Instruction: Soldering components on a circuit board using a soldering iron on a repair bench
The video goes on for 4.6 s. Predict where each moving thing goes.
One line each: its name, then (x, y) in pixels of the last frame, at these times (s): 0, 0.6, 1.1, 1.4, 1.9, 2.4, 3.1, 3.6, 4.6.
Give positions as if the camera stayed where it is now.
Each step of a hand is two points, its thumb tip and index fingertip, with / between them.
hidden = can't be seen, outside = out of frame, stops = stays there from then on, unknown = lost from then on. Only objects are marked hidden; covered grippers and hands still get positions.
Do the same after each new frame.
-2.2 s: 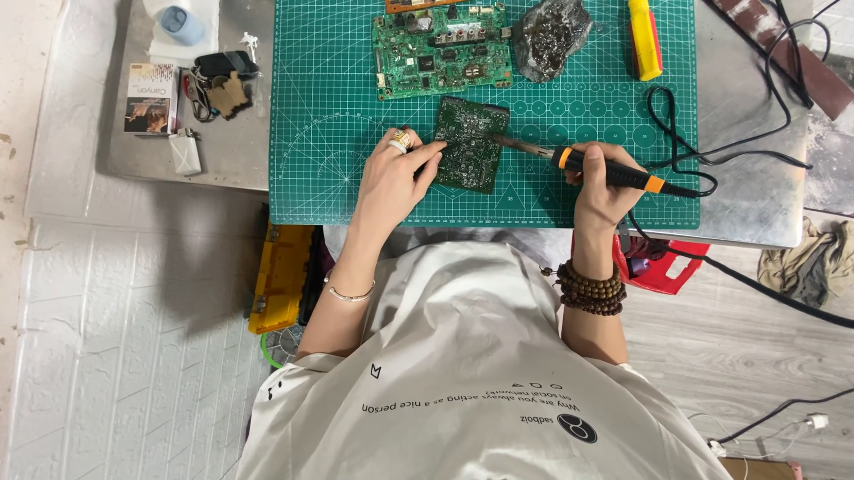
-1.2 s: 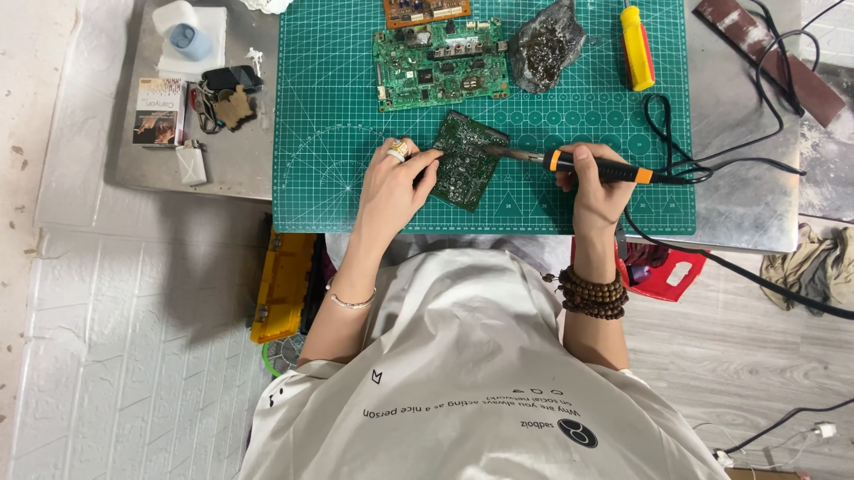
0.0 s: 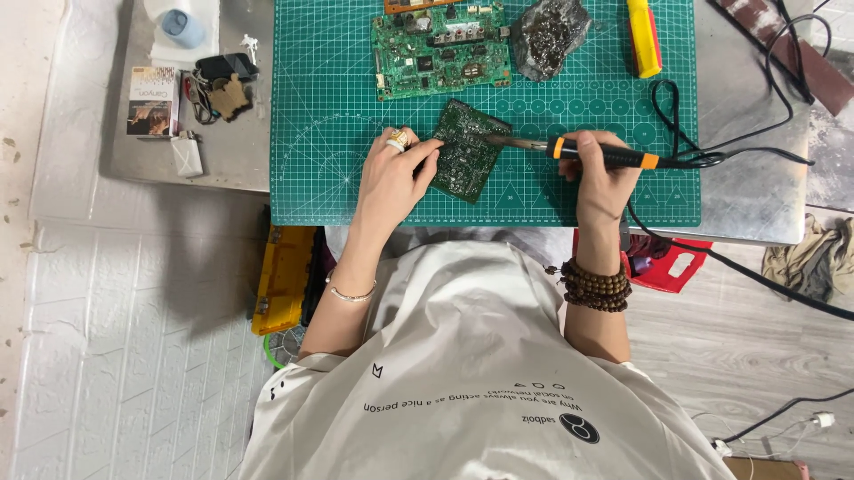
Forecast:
black and orange soldering iron: (582, 151) (586, 160) (593, 166) (587, 166) (581, 166) (571, 165) (572, 164) (585, 165) (588, 161)
right hand: (582, 132)/(566, 139) (591, 139)/(572, 147) (599, 144)/(579, 152) (593, 145)/(575, 153) (582, 146)/(565, 151) (571, 146)/(556, 151) (571, 147)/(557, 150) (591, 146)/(573, 149) (594, 141)/(573, 145)

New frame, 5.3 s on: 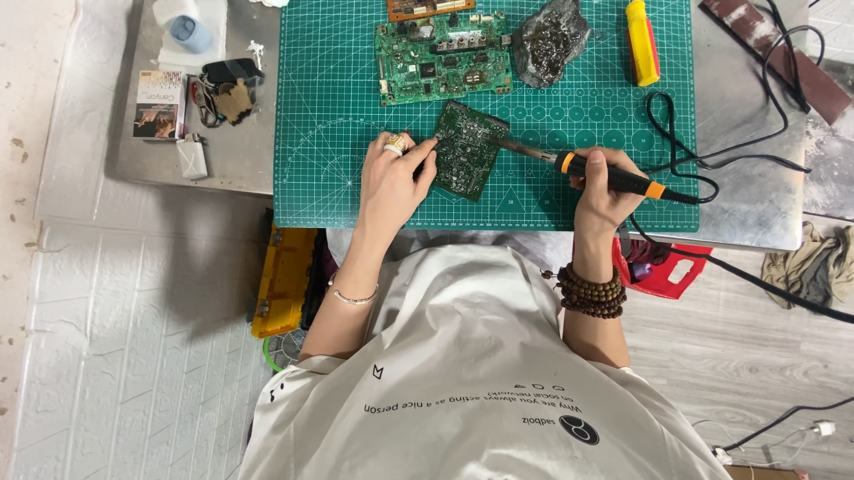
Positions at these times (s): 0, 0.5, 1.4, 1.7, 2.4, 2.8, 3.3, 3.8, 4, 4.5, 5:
left hand: (433, 153)/(436, 147) (433, 153)/(436, 146) (434, 152)/(438, 145) (434, 152)/(439, 145) (435, 153)/(440, 146) (433, 152)/(439, 146) (433, 151)/(439, 147) (434, 151)/(438, 146) (435, 155)/(439, 149) (443, 167)/(444, 160) (442, 161)/(443, 156)

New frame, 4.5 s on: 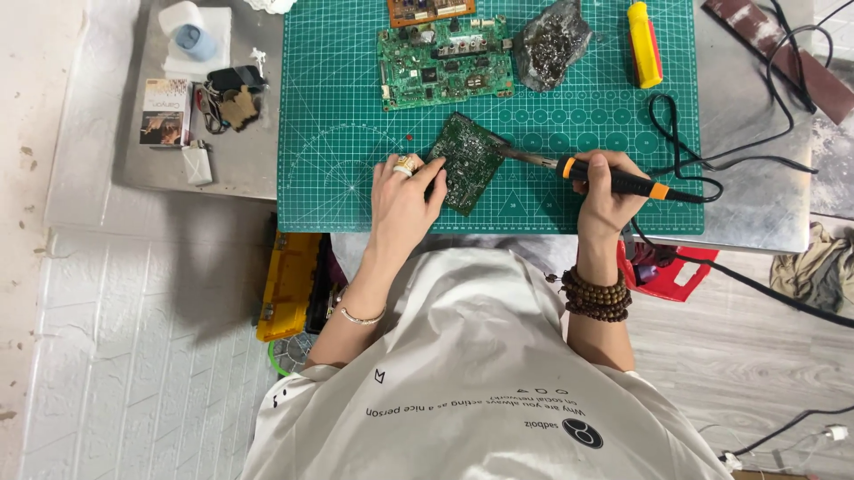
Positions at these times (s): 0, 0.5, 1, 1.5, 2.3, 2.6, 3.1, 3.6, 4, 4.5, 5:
black and orange soldering iron: (591, 175) (592, 176) (607, 172) (601, 169) (600, 176) (602, 178) (600, 169) (602, 171) (609, 176) (603, 174) (600, 170)
left hand: (444, 171)/(445, 164) (443, 165)/(444, 160) (444, 166)/(445, 161) (447, 174)/(450, 166) (438, 171)/(443, 170) (437, 166)/(445, 165) (413, 198)/(418, 192) (402, 189)/(410, 185) (400, 172)/(406, 167) (442, 173)/(444, 166) (443, 175)/(445, 169)
right hand: (596, 153)/(577, 158) (597, 158)/(577, 161) (618, 151)/(592, 157) (609, 147)/(586, 154) (608, 153)/(585, 163) (609, 157)/(587, 169) (608, 147)/(585, 156) (609, 149)/(589, 160) (619, 155)/(595, 165) (609, 152)/(588, 162) (608, 147)/(585, 158)

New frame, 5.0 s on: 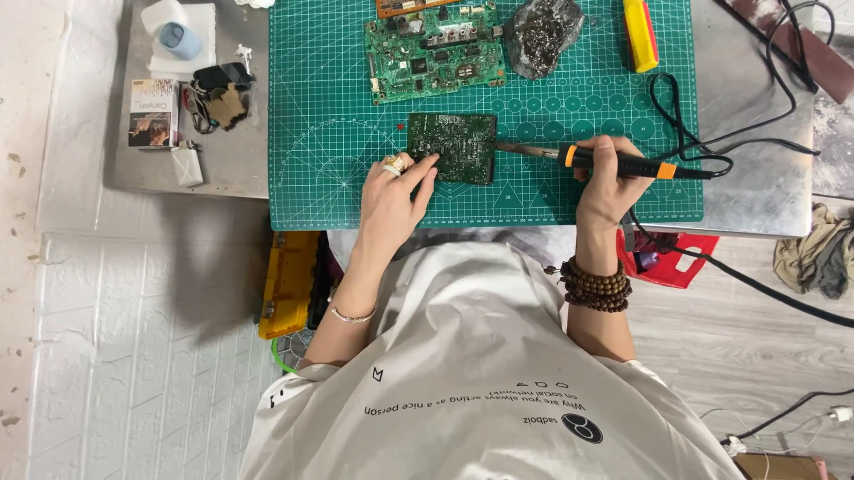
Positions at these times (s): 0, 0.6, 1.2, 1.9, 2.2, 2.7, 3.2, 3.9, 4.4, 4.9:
left hand: (434, 170)/(437, 164) (433, 169)/(437, 163) (434, 169)/(438, 163) (435, 169)/(439, 164) (434, 169)/(438, 164) (433, 169)/(439, 164) (433, 170)/(439, 163) (434, 170)/(438, 164) (433, 166)/(440, 161) (438, 147)/(445, 143)

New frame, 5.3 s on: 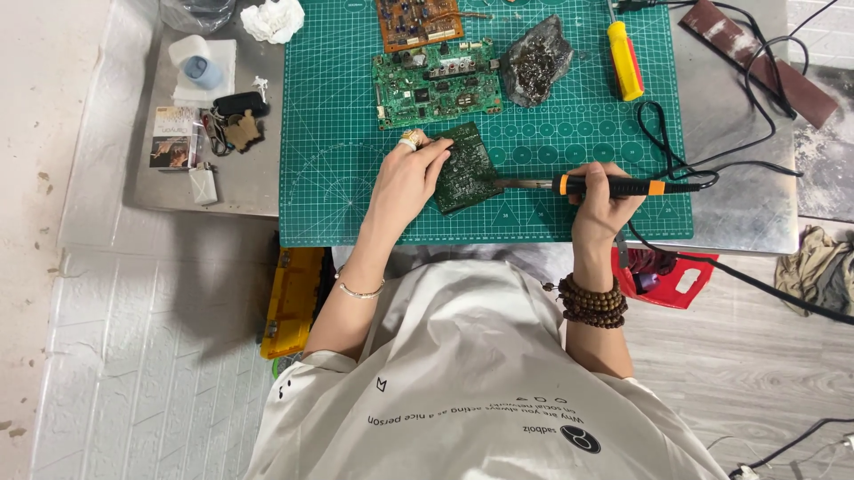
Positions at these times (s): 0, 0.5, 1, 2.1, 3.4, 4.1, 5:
left hand: (446, 153)/(453, 147) (431, 186)/(436, 180) (432, 185)/(436, 181) (431, 185)/(433, 185) (434, 191)/(439, 190) stops

